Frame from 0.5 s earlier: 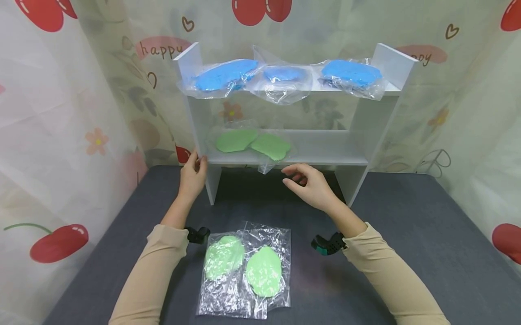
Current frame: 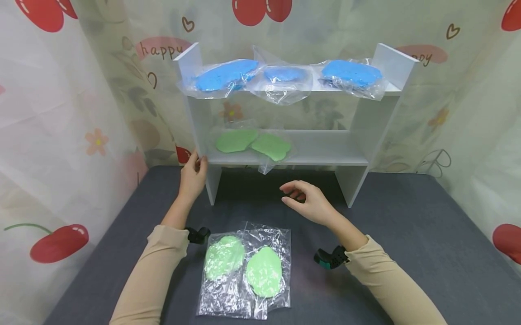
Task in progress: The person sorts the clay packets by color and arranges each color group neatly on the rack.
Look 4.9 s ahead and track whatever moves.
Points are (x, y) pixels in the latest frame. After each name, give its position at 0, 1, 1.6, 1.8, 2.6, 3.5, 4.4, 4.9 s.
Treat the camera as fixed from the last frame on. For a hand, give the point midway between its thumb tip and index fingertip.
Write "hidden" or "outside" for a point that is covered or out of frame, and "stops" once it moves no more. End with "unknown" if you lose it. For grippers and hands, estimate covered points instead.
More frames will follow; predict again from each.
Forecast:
green clay packet in clear bag: (265, 271) (265, 271) (265, 271) (265, 271) (263, 271) (263, 271) (266, 260) (269, 252)
right hand: (281, 194) (272, 226) (269, 235) (269, 237) (268, 241) (268, 241) (273, 232) (277, 226)

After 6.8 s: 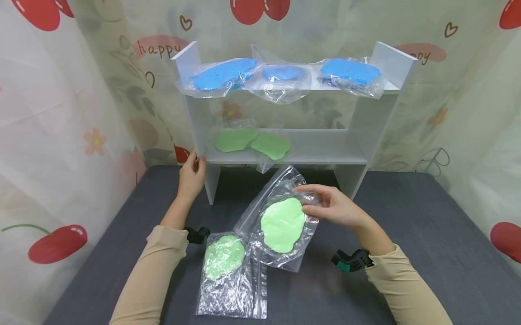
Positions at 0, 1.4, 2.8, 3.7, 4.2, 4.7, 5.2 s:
green clay packet in clear bag: (282, 224) (292, 198) (304, 156) (312, 141) (312, 138) (311, 137) (306, 138)
right hand: (298, 200) (312, 179) (328, 149) (333, 140) (332, 138) (327, 139) (322, 140)

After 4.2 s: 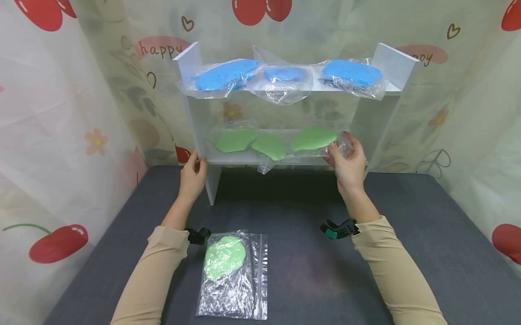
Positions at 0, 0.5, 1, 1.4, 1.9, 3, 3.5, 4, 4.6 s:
green clay packet in clear bag: (313, 139) (312, 138) (308, 139) (303, 142) stops
right hand: (333, 139) (328, 140) (323, 141) (315, 149) (310, 157) (315, 170) (307, 184) (288, 207) (267, 227)

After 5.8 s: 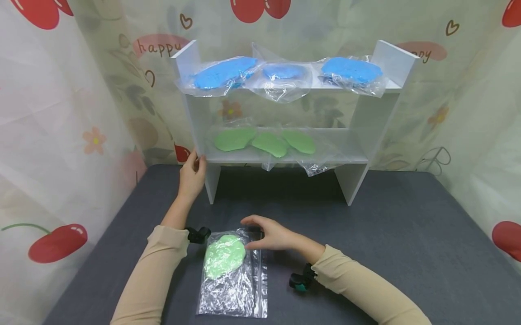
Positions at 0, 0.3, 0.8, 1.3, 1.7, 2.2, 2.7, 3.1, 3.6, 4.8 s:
green clay packet in clear bag: (229, 265) (229, 265) (229, 265) (227, 267) (225, 265) (227, 262) (234, 256) (241, 253) (249, 248) (266, 223)
right hand: (244, 231) (241, 232) (239, 234) (238, 238) (241, 237) (247, 241) (250, 224) (257, 227) (265, 224) (286, 203)

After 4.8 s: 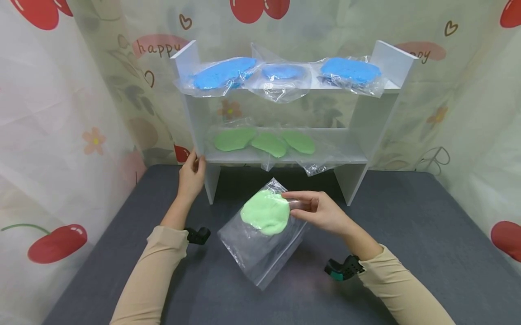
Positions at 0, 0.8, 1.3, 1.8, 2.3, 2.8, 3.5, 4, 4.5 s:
green clay packet in clear bag: (265, 223) (283, 194) (297, 172) (311, 156) (324, 144) (334, 140) (334, 141) (332, 142) (328, 144)
right hand: (286, 203) (307, 181) (322, 165) (334, 153) (345, 144) (351, 143) (348, 142) (345, 145) (341, 149)

